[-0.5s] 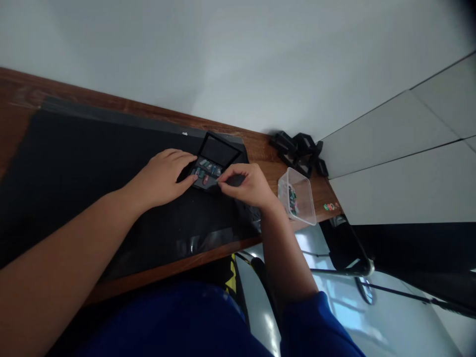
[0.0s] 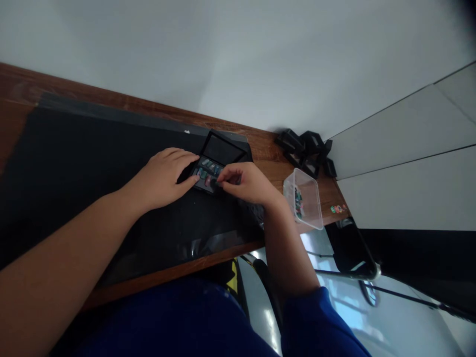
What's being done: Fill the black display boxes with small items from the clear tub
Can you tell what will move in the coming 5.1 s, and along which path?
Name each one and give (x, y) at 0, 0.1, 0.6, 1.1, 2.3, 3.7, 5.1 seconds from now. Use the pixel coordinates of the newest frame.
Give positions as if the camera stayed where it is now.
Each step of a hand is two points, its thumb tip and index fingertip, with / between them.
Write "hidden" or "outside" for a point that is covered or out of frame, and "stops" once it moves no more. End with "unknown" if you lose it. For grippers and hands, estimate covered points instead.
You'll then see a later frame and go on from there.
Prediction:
right hand: (223, 185)/(218, 186) (221, 184)/(214, 184) (223, 182)/(215, 184) (223, 182)/(218, 176) (232, 177)/(229, 175) (217, 185)/(212, 187) (299, 212)/(297, 209)

